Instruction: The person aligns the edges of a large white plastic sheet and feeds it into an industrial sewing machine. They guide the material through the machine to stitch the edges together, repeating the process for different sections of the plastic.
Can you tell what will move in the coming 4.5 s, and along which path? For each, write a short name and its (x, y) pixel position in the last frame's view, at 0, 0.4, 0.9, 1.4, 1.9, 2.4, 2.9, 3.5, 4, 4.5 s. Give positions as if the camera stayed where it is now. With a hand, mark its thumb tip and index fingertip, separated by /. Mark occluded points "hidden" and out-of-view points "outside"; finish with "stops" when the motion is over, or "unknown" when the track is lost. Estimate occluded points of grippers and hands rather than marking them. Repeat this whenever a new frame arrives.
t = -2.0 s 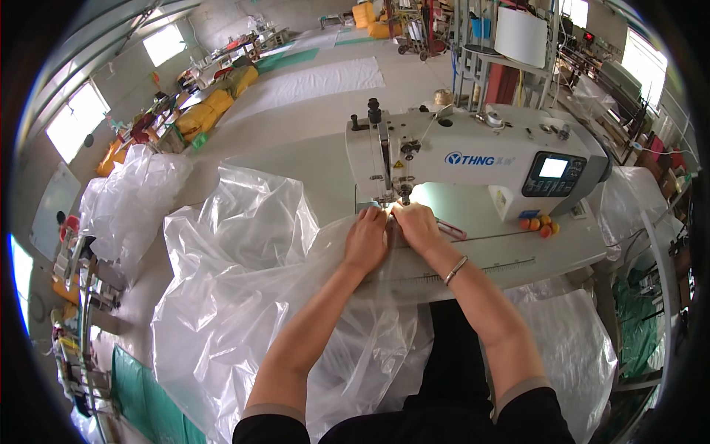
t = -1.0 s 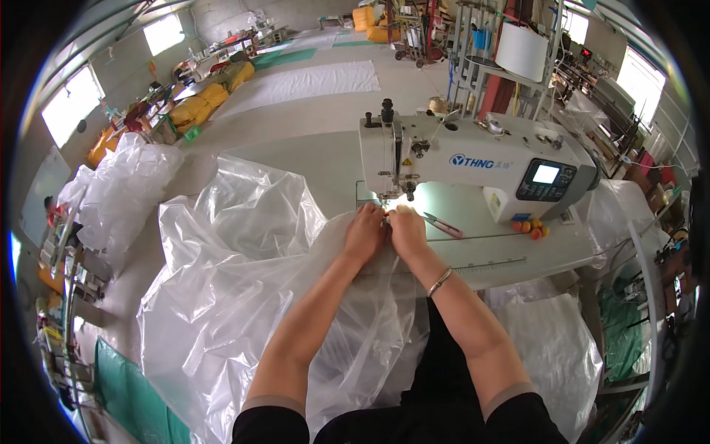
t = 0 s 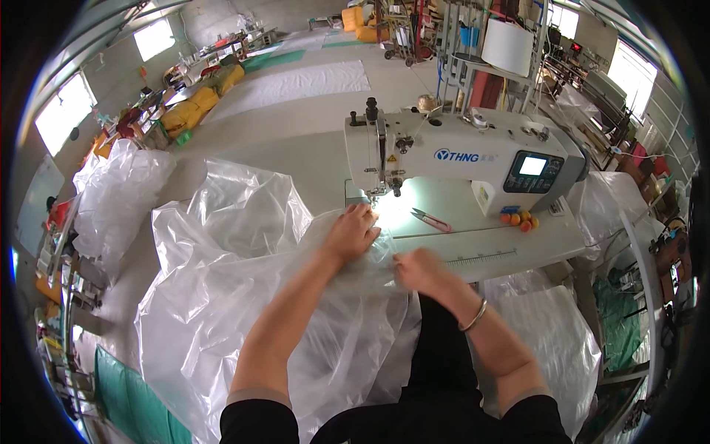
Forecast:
large translucent white plastic sheet: (264, 297) (262, 297) (261, 297) (265, 301) (259, 312) (254, 310) (255, 307) (254, 307) (248, 297) (265, 298)
right hand: (396, 265)/(401, 261) (382, 224)/(392, 222) (381, 227)/(380, 221) (381, 272)/(405, 245) (392, 321)/(405, 309) (408, 315)/(408, 307) (409, 313)/(410, 306) (402, 288)/(403, 273) (398, 296)/(398, 276) (378, 310)/(384, 276)

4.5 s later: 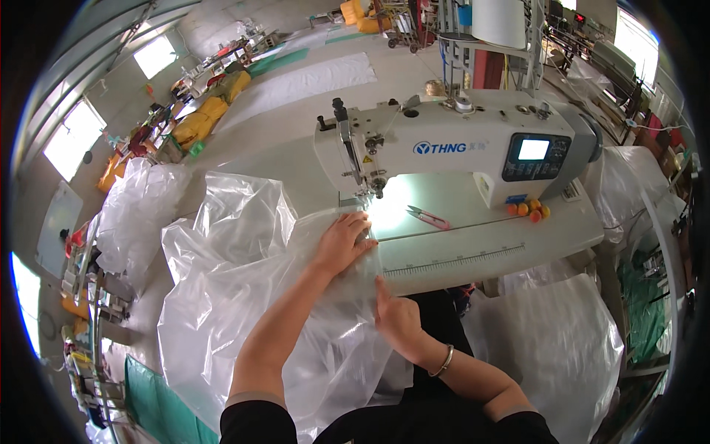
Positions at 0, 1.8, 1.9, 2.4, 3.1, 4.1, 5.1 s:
large translucent white plastic sheet: (264, 305) (261, 345) (272, 350) (268, 338) (266, 353) (264, 312) (267, 287)
left hand: (376, 243)/(368, 224) (277, 432)/(273, 420) (300, 423)/(296, 408) (348, 402)/(351, 384) (357, 413)/(356, 412) (374, 407)/(370, 406) (339, 408)/(321, 388)
right hand: (378, 312)/(382, 277) (344, 390)/(334, 386) (362, 434)/(354, 430) (395, 367)/(401, 359) (385, 389)/(385, 384) (380, 277)/(382, 267) (375, 247)/(376, 245)

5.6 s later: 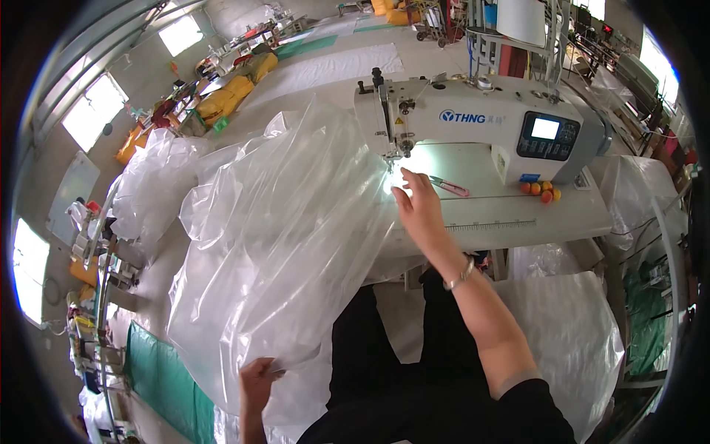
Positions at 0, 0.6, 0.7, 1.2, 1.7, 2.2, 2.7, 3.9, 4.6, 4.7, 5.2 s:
large translucent white plastic sheet: (277, 244) (287, 258) (286, 257) (294, 250) (295, 250) (293, 251) (289, 244) (288, 228) (283, 225) stops
left hand: (277, 370)/(277, 361) (215, 371)/(219, 366) (226, 369)/(232, 363) (385, 319)/(381, 295) (397, 303)/(398, 280) (388, 267)/(387, 265) (398, 290)/(404, 282) (389, 240)/(392, 233) (383, 198)/(388, 189) (383, 196)/(386, 187) (384, 188)/(388, 179)
right hand: (397, 193)/(405, 175) (353, 324)/(345, 325) (362, 340)/(356, 343) (371, 366)/(373, 362) (413, 284)/(413, 277) (414, 243)/(410, 231) (405, 220)/(411, 222) (400, 205)/(403, 206) (395, 206)/(397, 198) (395, 207)/(396, 197) (393, 201)/(398, 187)

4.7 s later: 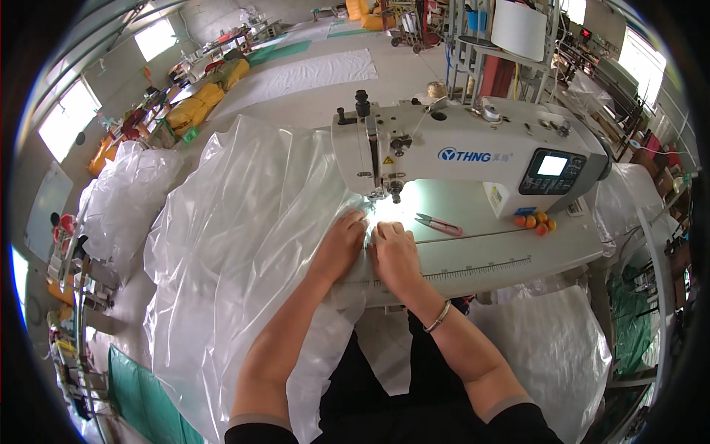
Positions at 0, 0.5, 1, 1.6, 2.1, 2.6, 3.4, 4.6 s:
large translucent white plastic sheet: (253, 272) (249, 277) (247, 281) (257, 269) (260, 322) (244, 317) (224, 317) (221, 316)
left hand: (361, 235)/(365, 225) (363, 226)/(366, 215) (357, 221)/(361, 211) (249, 230)/(248, 213) (237, 376)/(237, 377) (293, 412)/(291, 404) (356, 389)/(353, 374) (168, 385)/(163, 376)
right hand: (375, 247)/(376, 235) (373, 241)/(378, 224) (374, 238)/(378, 225) (379, 221)/(386, 225) (393, 205)/(397, 204) (350, 339)/(339, 322) (289, 352)/(283, 340) (412, 388)/(411, 385)

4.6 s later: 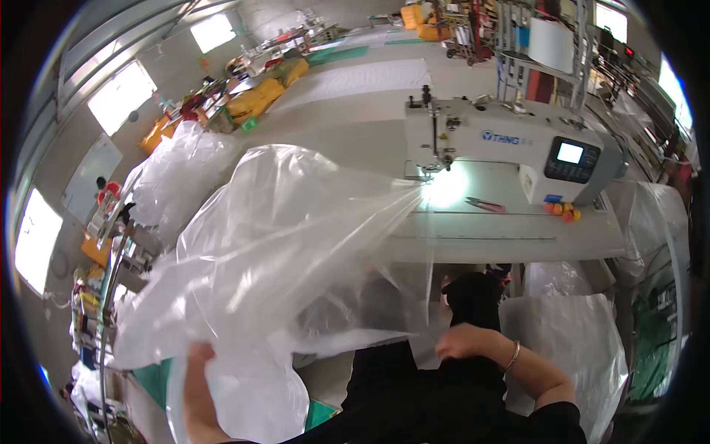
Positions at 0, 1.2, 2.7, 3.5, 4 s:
large translucent white plastic sheet: (277, 266) (305, 282) (303, 283) (303, 283) (330, 277)
left hand: (201, 333)/(198, 324) (394, 351)/(395, 330) (381, 306)/(377, 300) (412, 230)/(412, 211) (425, 201)/(421, 191)
right hand: (442, 354)/(441, 352) (423, 320)/(417, 322) (417, 292)/(406, 296) (434, 291)/(426, 304) (444, 247)/(442, 252)

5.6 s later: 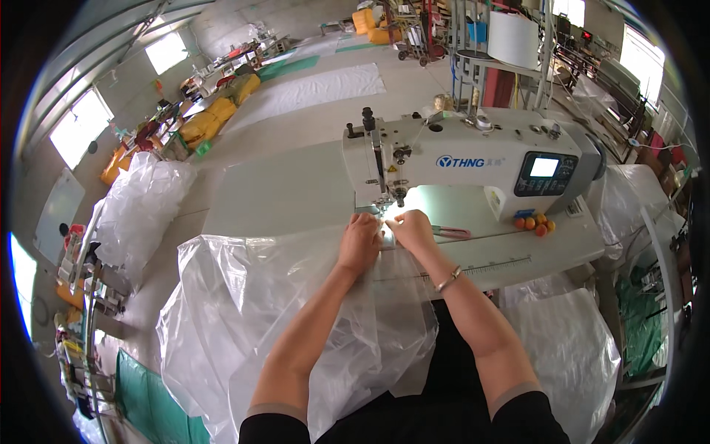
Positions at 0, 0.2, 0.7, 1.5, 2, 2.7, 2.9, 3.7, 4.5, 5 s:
large translucent white plastic sheet: (283, 322) (282, 321) (284, 321) (284, 320) (281, 326) (266, 344) (264, 342) (265, 339) (285, 319) (284, 316)
left hand: (379, 234)/(380, 226) (382, 235)/(382, 229) (380, 235)/(381, 218) (383, 234)/(383, 227) (381, 233)/(382, 225) (400, 227)/(402, 221) (400, 227)/(403, 222) (399, 217)/(397, 206) (375, 236)/(385, 228) (378, 223)/(381, 221)
right hand: (388, 225)/(395, 230) (393, 215)/(400, 221) (393, 220)/(393, 218) (395, 220)/(400, 221) (392, 227)/(394, 225) (413, 214)/(417, 212) (407, 211)/(410, 216) (405, 222)/(402, 218) (392, 236)/(392, 229) (390, 226)/(393, 225)

